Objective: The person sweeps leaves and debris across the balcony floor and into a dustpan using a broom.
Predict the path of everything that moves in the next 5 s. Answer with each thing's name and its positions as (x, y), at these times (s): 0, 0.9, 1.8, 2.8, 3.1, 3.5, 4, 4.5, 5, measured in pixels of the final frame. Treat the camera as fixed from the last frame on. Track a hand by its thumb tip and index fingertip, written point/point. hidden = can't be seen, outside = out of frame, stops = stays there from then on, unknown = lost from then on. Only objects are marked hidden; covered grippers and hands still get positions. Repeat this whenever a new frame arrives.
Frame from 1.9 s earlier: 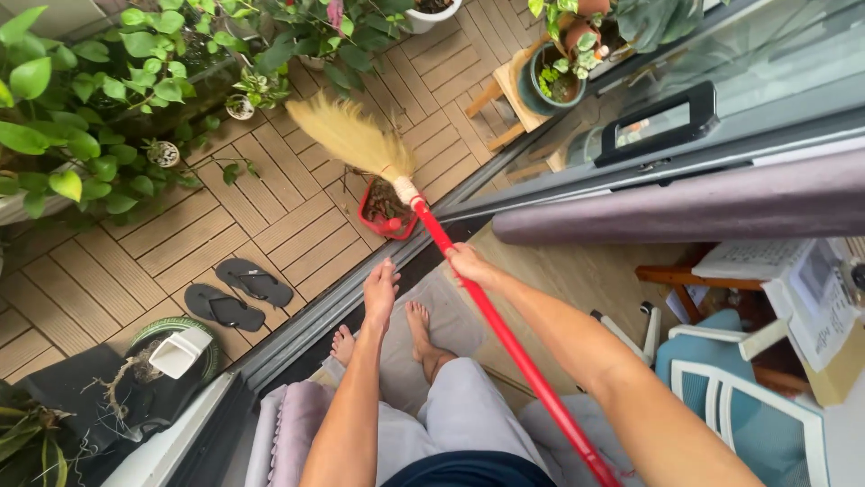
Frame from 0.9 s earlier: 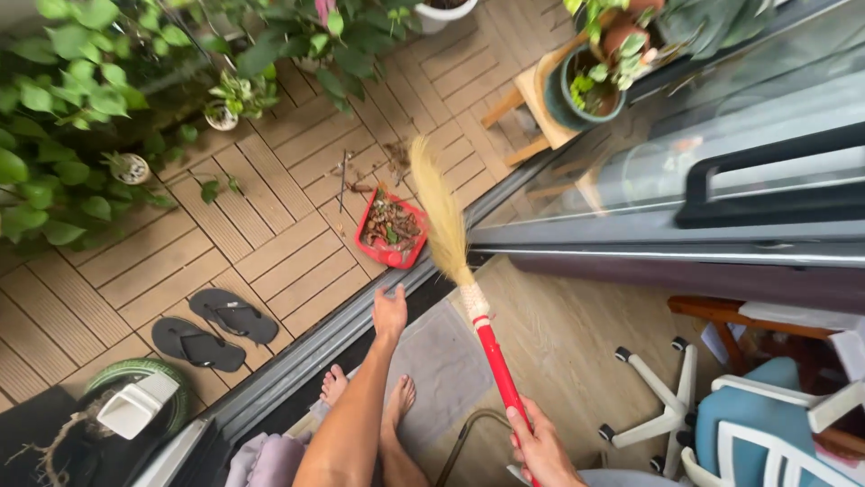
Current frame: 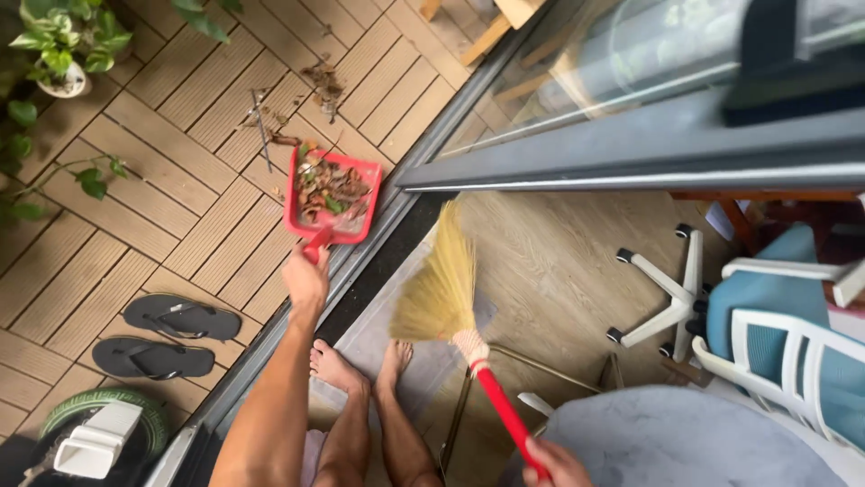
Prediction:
straw broom with red handle: (480, 368) (548, 247) (452, 303) (435, 301) (430, 300) (434, 273) (450, 264) (423, 308) (367, 341)
red long-handled dustpan: (331, 198) (317, 245) (287, 271) (250, 274) (252, 297) (250, 296) (246, 283) (241, 284) (251, 285)
left hand: (324, 247)/(310, 245) (307, 289)/(292, 287) (267, 322)/(251, 314) (226, 339)/(208, 327) (225, 359)/(208, 340) (224, 359)/(208, 346) (223, 350)/(205, 339) (224, 349)/(205, 336) (233, 341)/(213, 336)
right hand: (532, 426)/(530, 438) (551, 209)/(549, 209) (534, 428)/(522, 415) unknown

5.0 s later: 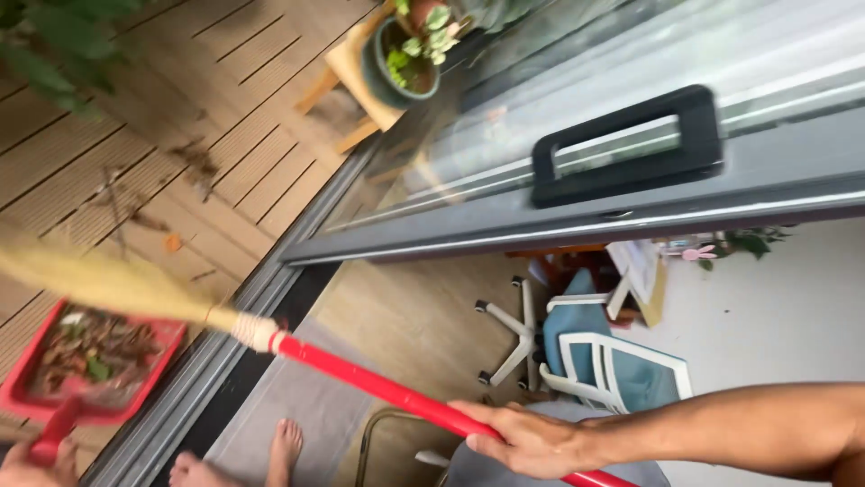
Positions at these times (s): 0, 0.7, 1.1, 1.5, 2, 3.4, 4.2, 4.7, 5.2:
straw broom with red handle: (288, 346) (317, 331) (298, 326) (312, 336) (298, 283) (339, 268) (329, 218) (249, 129) (232, 146)
red long-handled dustpan: (92, 363) (102, 341) (79, 349) (68, 351) (73, 351) (74, 357) (63, 363) (62, 335) (27, 265)
left hand: (74, 429)/(38, 431) (88, 415)/(58, 412) (68, 430)/(37, 424) (60, 429)/(28, 428) (64, 431)/(34, 430) (63, 437)/(33, 434) (57, 441)/(27, 439) (54, 425)/(25, 428) (17, 349)/outside
right hand: (472, 434)/(449, 397) (496, 415)/(477, 385) (451, 402)/(440, 368) (496, 404)/(478, 379) (475, 373)/(458, 331) (504, 393)/(492, 365) (461, 341)/(453, 320) (353, 226)/(340, 220) (324, 239)/(316, 237)

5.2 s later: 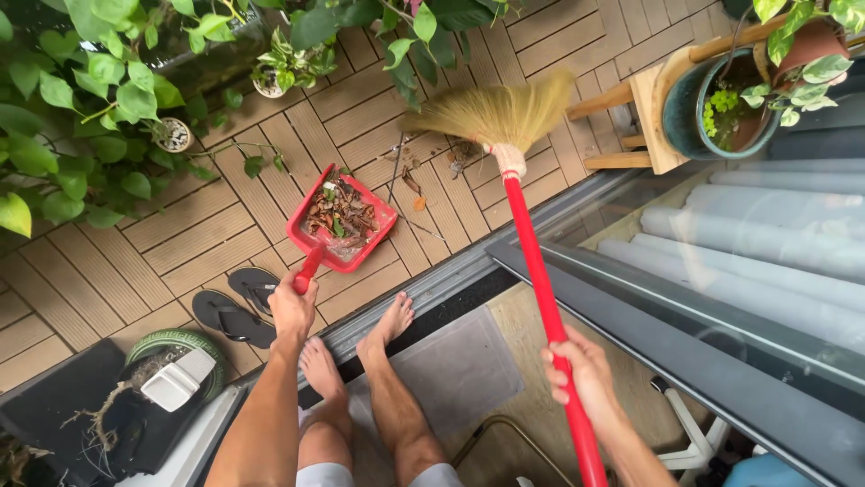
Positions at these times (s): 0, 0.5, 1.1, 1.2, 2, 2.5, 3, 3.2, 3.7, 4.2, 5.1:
straw broom with red handle: (519, 208) (522, 197) (522, 220) (518, 218) (456, 251) (526, 247) (480, 272) (519, 230) (551, 189) (467, 252) (533, 200)
red long-handled dustpan: (341, 221) (344, 201) (339, 194) (338, 194) (334, 195) (331, 202) (325, 201) (323, 204) (324, 193) (323, 194) (335, 175)
left hand: (314, 278)/(300, 267) (308, 253)/(296, 240) (302, 244)/(292, 227) (300, 246)/(289, 229) (298, 245)/(286, 231) (292, 253)/(283, 237) (287, 253)/(275, 236) (284, 255)/(273, 238) (281, 249)/(270, 235) (279, 244)/(268, 228) (290, 225)/(279, 212)
right hand: (556, 340)/(546, 327) (543, 328)/(533, 321) (554, 401)/(557, 379) (546, 386)/(549, 369) (514, 414)/(511, 395) (561, 433)/(565, 412) (558, 473)/(558, 441) (574, 419)/(574, 399) (574, 318)/(562, 314) (542, 422)/(535, 410) (547, 250)/(538, 253)

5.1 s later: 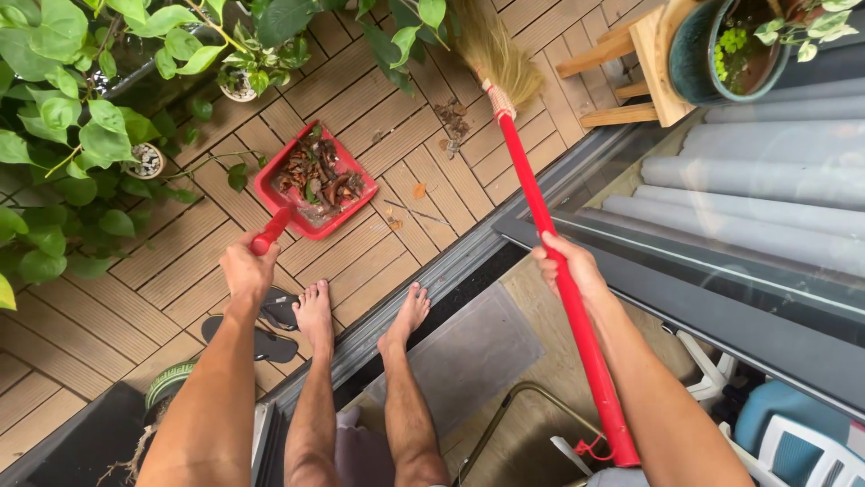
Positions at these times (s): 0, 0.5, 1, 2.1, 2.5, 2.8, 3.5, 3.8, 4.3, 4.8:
straw broom with red handle: (530, 183) (484, 226) (464, 228) (508, 224) (482, 244) (510, 204) (514, 223) (524, 221) (531, 216) (431, 208)
red long-handled dustpan: (315, 183) (340, 178) (336, 182) (326, 178) (332, 174) (327, 175) (329, 175) (330, 174) (350, 130) (293, 223)
left hand: (277, 245)/(262, 233) (311, 230)/(298, 215) (299, 232)/(286, 218) (297, 232)/(284, 217) (304, 225)/(290, 212) (298, 230)/(285, 216) (294, 243)/(278, 231) (282, 255)/(267, 246) (292, 275)/(281, 264) (254, 314)/(243, 307)
right hand: (550, 236)/(541, 239) (535, 340)/(524, 359) (567, 386)/(567, 379) (549, 365)/(563, 338) (555, 423)/(567, 389) (551, 360)/(566, 336) (591, 404)/(605, 375) (595, 403)/(608, 376) (586, 385)/(598, 361) (503, 355)/(512, 325)

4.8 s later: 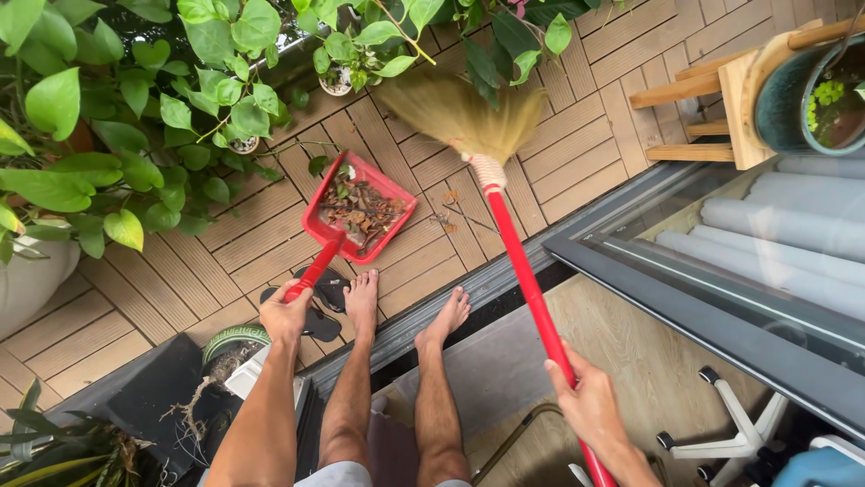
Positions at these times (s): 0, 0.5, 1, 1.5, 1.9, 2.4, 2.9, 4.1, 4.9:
straw broom with red handle: (500, 212) (523, 225) (542, 235) (516, 235) (495, 261) (472, 294) (533, 271) (460, 304) (523, 271)
red long-handled dustpan: (358, 210) (349, 203) (359, 189) (354, 202) (354, 202) (378, 229) (374, 225) (371, 229) (346, 241)
left hand: (311, 288)/(302, 280) (310, 261)/(298, 259) (327, 239)/(313, 236) (322, 256)/(308, 251) (318, 264)/(304, 254) (349, 284)/(336, 269) (343, 282)/(329, 267) (340, 283)/(327, 269) (307, 304)/(295, 292)
right hand: (552, 364)/(564, 337) (588, 402)/(602, 376) (575, 378)/(586, 356) (566, 404)/(581, 381) (571, 436)/(572, 413) (553, 460)/(541, 444) (605, 470)/(597, 450) (544, 484)/(517, 471) (578, 445)/(581, 425)

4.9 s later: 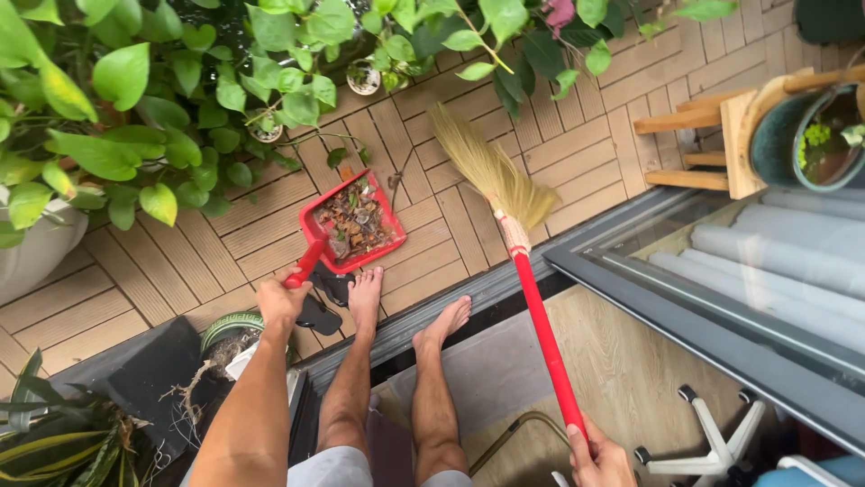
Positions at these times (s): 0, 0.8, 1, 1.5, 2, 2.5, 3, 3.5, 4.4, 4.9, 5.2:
straw broom with red handle: (522, 262) (482, 275) (475, 278) (456, 288) (540, 250) (527, 237) (564, 253) (546, 174) (499, 186) stops
red long-handled dustpan: (351, 225) (293, 212) (305, 209) (333, 194) (377, 173) (388, 174) (389, 181) (380, 157) stops
left hand: (308, 283)/(297, 270) (249, 256)/(233, 248) (249, 251)/(234, 241) (292, 232)/(282, 220) (332, 217)/(321, 208) (362, 207)/(350, 197) (363, 208)/(350, 197) (412, 179)/(402, 166) (477, 148)/(473, 147) (460, 148)/(460, 144) (452, 144)/(454, 139)

